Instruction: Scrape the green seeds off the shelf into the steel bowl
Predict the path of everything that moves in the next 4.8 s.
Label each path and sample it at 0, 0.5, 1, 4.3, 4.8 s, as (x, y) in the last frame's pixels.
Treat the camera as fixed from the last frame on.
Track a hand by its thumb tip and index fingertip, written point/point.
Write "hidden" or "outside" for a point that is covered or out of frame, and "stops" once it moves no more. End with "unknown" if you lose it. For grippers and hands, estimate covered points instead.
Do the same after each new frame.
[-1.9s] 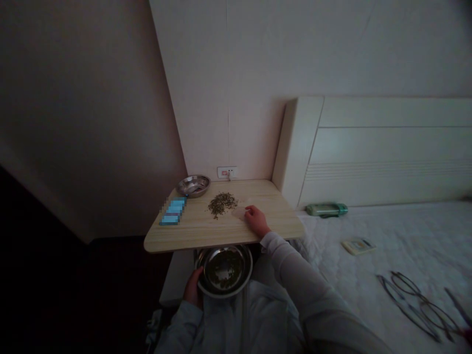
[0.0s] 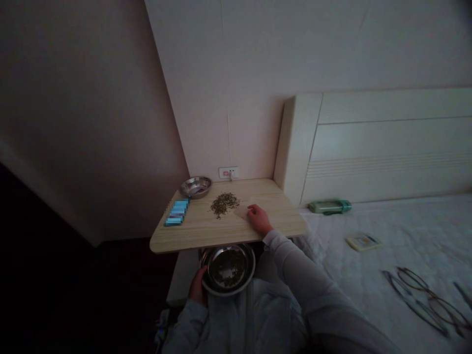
clear plastic protractor: (240, 211) (241, 211) (241, 211) (229, 204) (226, 210)
stacked steel bowls: (228, 268) hidden hidden hidden (232, 278)
right hand: (250, 212)/(247, 209) (250, 212)/(247, 209) (250, 213)/(247, 209) (235, 205)/(232, 203) (234, 211)/(231, 209)

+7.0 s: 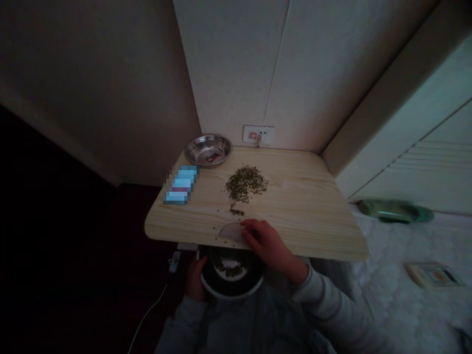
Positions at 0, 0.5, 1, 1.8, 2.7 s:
clear plastic protractor: (232, 232) (229, 241) (251, 213) (231, 226) (217, 220)
stacked steel bowls: (232, 268) (230, 268) (220, 265) (223, 264) (216, 266)
left hand: (206, 259)/(206, 257) (204, 257)/(208, 257) (195, 258)/(195, 256) (199, 255)/(202, 255) (193, 251)/(196, 249)
right hand: (246, 233)/(240, 225) (243, 241)/(236, 234) (263, 219)/(259, 212) (244, 228)/(240, 221) (228, 220)/(225, 212)

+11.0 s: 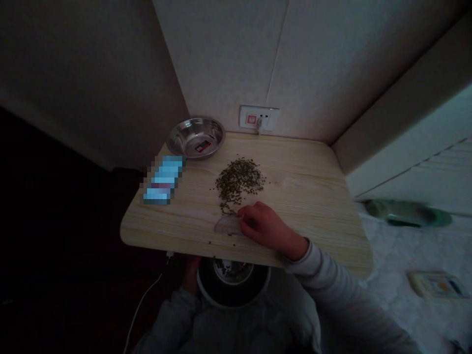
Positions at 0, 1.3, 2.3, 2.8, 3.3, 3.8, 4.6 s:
clear plastic protractor: (228, 225) (239, 238) (250, 227) (279, 184) (249, 226) (209, 229) (210, 248)
stacked steel bowls: (233, 275) (230, 274) (226, 275) (225, 267) (229, 278) (220, 276) (217, 275)
left hand: (202, 250)/(208, 247) (198, 251)/(206, 245) (195, 249)/(203, 245) (191, 227)/(200, 226) (194, 252)/(198, 248) (188, 262)/(193, 261) (185, 258)/(190, 260)
right hand: (241, 224)/(236, 218) (255, 239)/(251, 234) (263, 233)/(261, 226) (295, 187)/(291, 186) (265, 229)/(260, 223) (223, 227)/(217, 220) (216, 238)/(209, 234)

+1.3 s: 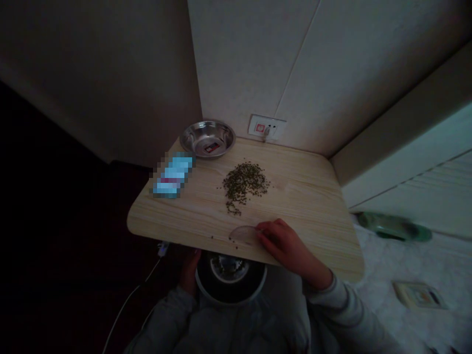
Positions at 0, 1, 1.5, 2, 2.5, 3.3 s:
clear plastic protractor: (244, 235) (254, 226) (282, 189) (254, 225) (216, 224) (216, 242)
stacked steel bowls: (230, 272) (224, 274) (223, 267) (228, 278) (219, 275) (216, 273)
left hand: (200, 247)/(207, 243) (196, 247)/(203, 243) (193, 224)/(200, 225) (195, 249)/(198, 246) (188, 259)/(192, 258) (186, 255)/(190, 257)
right hand: (260, 237)/(255, 232) (267, 232)/(265, 226) (297, 193)/(293, 191) (270, 228)/(264, 223) (230, 223)/(224, 217) (223, 234)/(216, 229)

